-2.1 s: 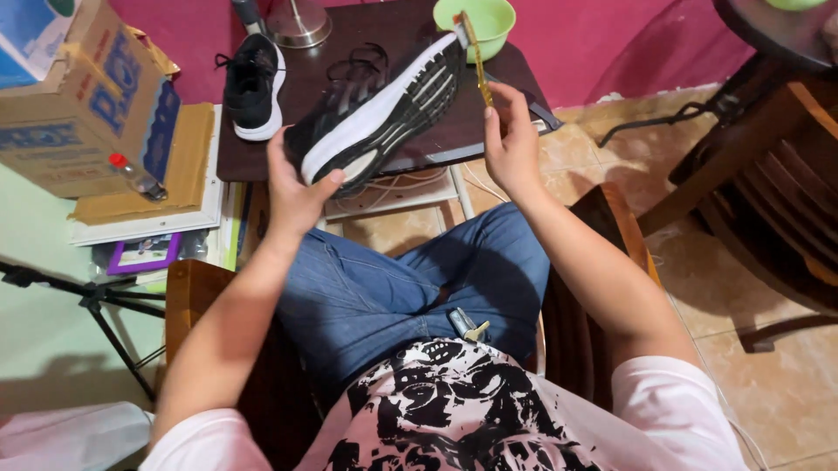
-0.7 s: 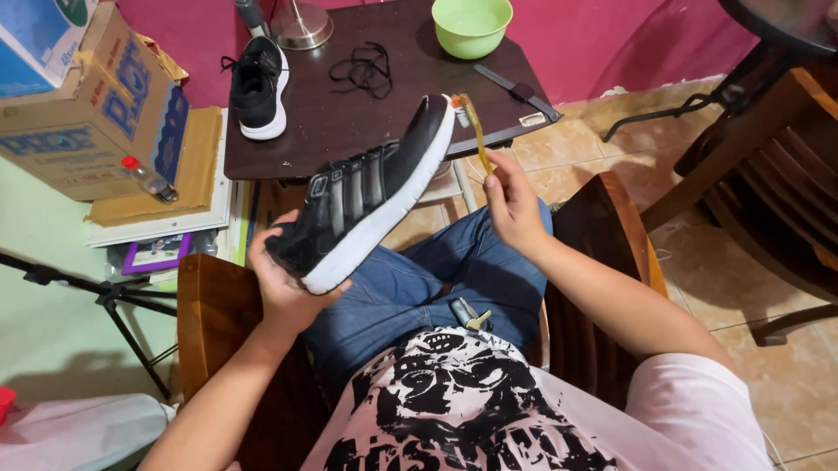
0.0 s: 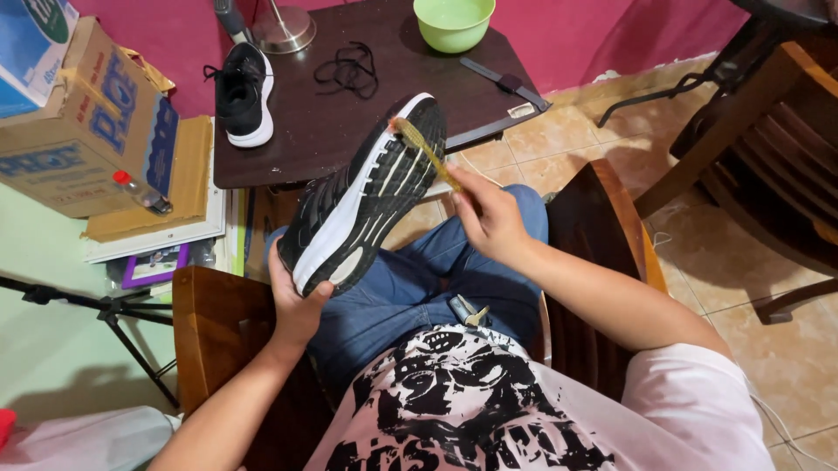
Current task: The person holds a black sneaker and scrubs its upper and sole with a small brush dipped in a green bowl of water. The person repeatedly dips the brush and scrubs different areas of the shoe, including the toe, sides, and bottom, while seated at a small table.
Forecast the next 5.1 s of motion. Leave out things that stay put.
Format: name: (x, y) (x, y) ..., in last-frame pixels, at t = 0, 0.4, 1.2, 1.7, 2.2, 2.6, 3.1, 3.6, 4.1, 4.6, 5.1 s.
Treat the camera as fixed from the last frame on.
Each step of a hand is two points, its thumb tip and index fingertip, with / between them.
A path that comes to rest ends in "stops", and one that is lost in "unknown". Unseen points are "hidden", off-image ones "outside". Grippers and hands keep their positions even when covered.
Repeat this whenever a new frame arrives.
black sneaker with white sole: (361, 199) (365, 200) (359, 201) (355, 201) (351, 200) (357, 204) (356, 203) (357, 203) (353, 200) (356, 202) (343, 197)
yellow toothbrush: (435, 161) (457, 137) (430, 164) (422, 172) (436, 165) (436, 153) (424, 166) (436, 155) stops
left hand: (340, 281)/(290, 231) (342, 283)/(293, 231) (345, 279)/(293, 233) (348, 278)/(291, 234) (343, 276)/(283, 232) (335, 276)/(285, 231) (340, 276)/(289, 230) (336, 275)/(285, 230) (326, 275)/(280, 230) (328, 276)/(279, 229) (324, 271)/(271, 227)
right hand: (455, 197)/(448, 170) (471, 177)/(467, 148) (450, 199)/(444, 174) (446, 201)/(438, 179) (461, 190)/(449, 173) (458, 187)/(451, 164) (446, 198)/(436, 175) (456, 183)/(444, 158) (456, 190)/(448, 168) stops

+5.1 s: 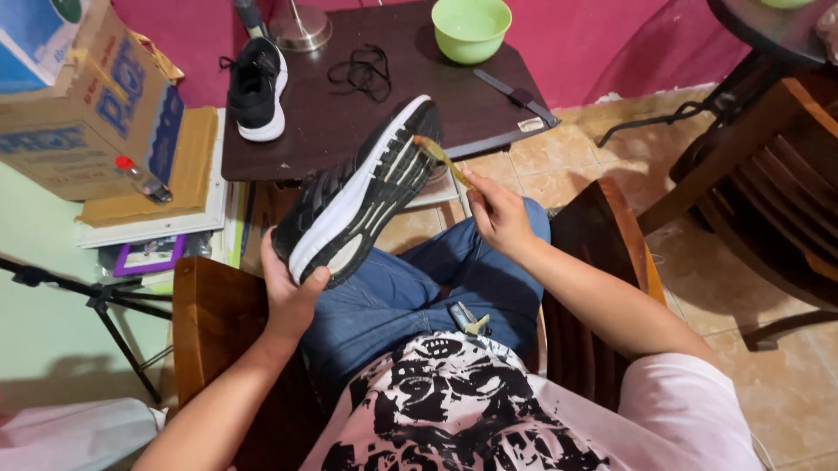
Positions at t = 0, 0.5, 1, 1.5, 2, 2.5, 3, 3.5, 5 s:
yellow toothbrush: (450, 166) (447, 174) (449, 176) (433, 198) (446, 186) (445, 186) (440, 179) (430, 190) (430, 191)
left hand: (334, 267)/(282, 220) (340, 270)/(289, 224) (345, 274)/(293, 225) (341, 270)/(293, 223) (342, 268)/(289, 224) (348, 276)/(295, 224) (352, 273)/(297, 227) (347, 270)/(293, 225) (342, 267)/(290, 221)
right hand: (471, 194)/(465, 175) (465, 197)/(458, 179) (468, 198)/(459, 181) (451, 218)/(442, 203) (459, 207)/(453, 188) (461, 205)/(454, 187) (463, 200)/(452, 185) (454, 212)/(444, 196) (452, 211)/(443, 193)

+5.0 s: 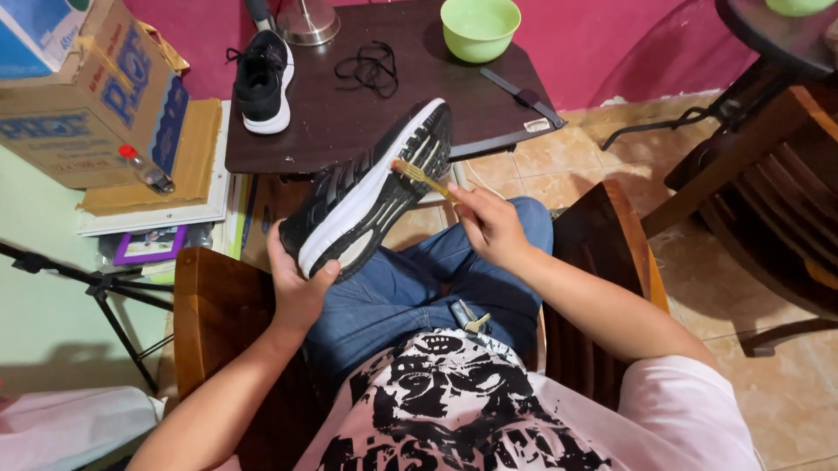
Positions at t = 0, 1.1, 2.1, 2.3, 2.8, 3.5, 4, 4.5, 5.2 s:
black sneaker with white sole: (367, 192) (359, 191) (368, 195) (373, 196) (368, 193) (372, 196) (365, 194) (342, 191) (365, 193)
yellow toothbrush: (436, 187) (438, 193) (459, 156) (426, 197) (427, 197) (406, 226) (429, 180) (423, 191) (446, 163)
right hand: (458, 207)/(449, 189) (459, 209)/(450, 193) (475, 188)/(468, 165) (454, 213)/(441, 199) (452, 218)/(439, 203) (437, 233)/(421, 223) (451, 210)/(439, 187) (448, 216)/(432, 198) (464, 193)/(456, 169)

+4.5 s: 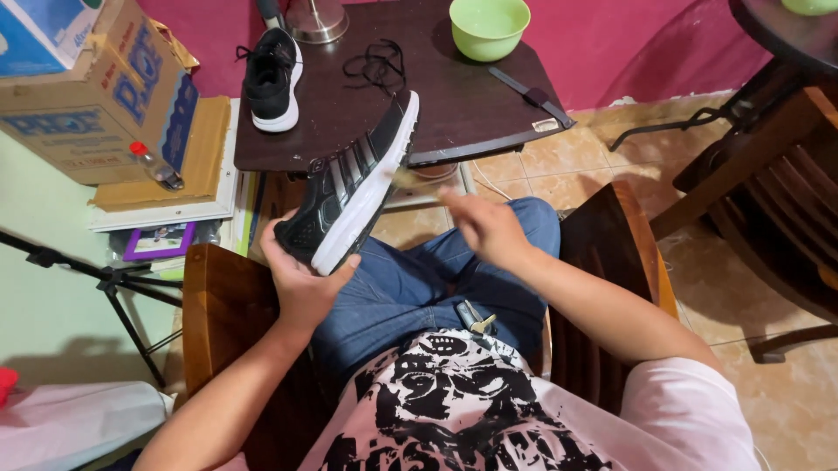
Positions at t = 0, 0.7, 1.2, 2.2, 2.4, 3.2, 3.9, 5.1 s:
black sneaker with white sole: (351, 190) (373, 192) (379, 194) (380, 160) (389, 162) (378, 181) (382, 177) (386, 180)
yellow toothbrush: (431, 191) (454, 162) (430, 201) (468, 129) (450, 167) (484, 124) (475, 160) (448, 182)
left hand: (364, 258)/(289, 218) (363, 255)/(308, 219) (360, 260)/(308, 215) (362, 221)/(307, 180) (360, 222)/(311, 181) (381, 255)/(302, 199) (389, 260)/(304, 208) (362, 242)/(312, 200)
right hand: (456, 216)/(440, 198) (472, 193)/(465, 169) (448, 222)/(439, 202) (485, 167)/(478, 138) (480, 189)/(465, 170) (497, 167)/(493, 136) (483, 189)/(482, 160) (465, 208)/(451, 190)

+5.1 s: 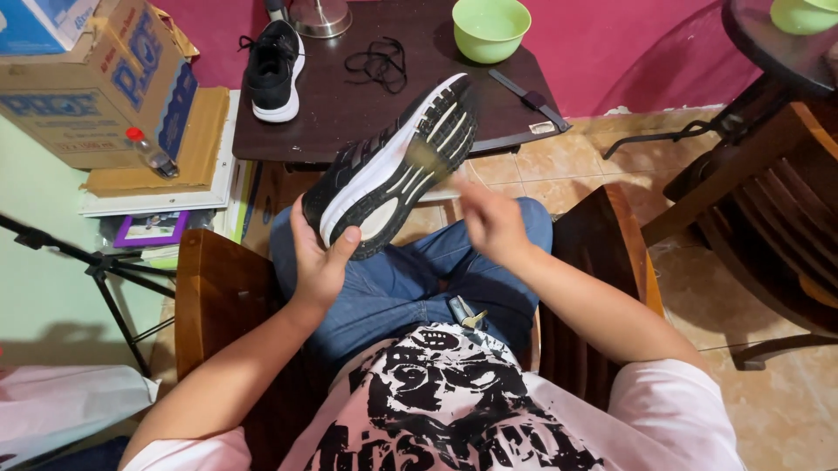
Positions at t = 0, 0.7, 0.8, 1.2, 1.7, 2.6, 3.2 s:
black sneaker with white sole: (388, 170) (379, 169) (374, 169) (382, 177) (384, 174) (368, 164) (359, 163)
yellow toothbrush: (448, 175) (418, 201) (425, 189) (453, 157) (416, 198) (413, 199) (438, 176)
left hand: (362, 230)/(314, 187) (372, 232)/(314, 192) (371, 235)/(307, 195) (368, 234)/(308, 192) (361, 229)/(311, 190) (380, 227)/(308, 191) (368, 228)/(301, 186)
right hand: (463, 202)/(450, 184) (446, 226)/(433, 208) (453, 216)/(441, 203) (475, 193)/(467, 169) (448, 215)/(432, 197) (439, 224)/(426, 204) (456, 205)/(445, 178)

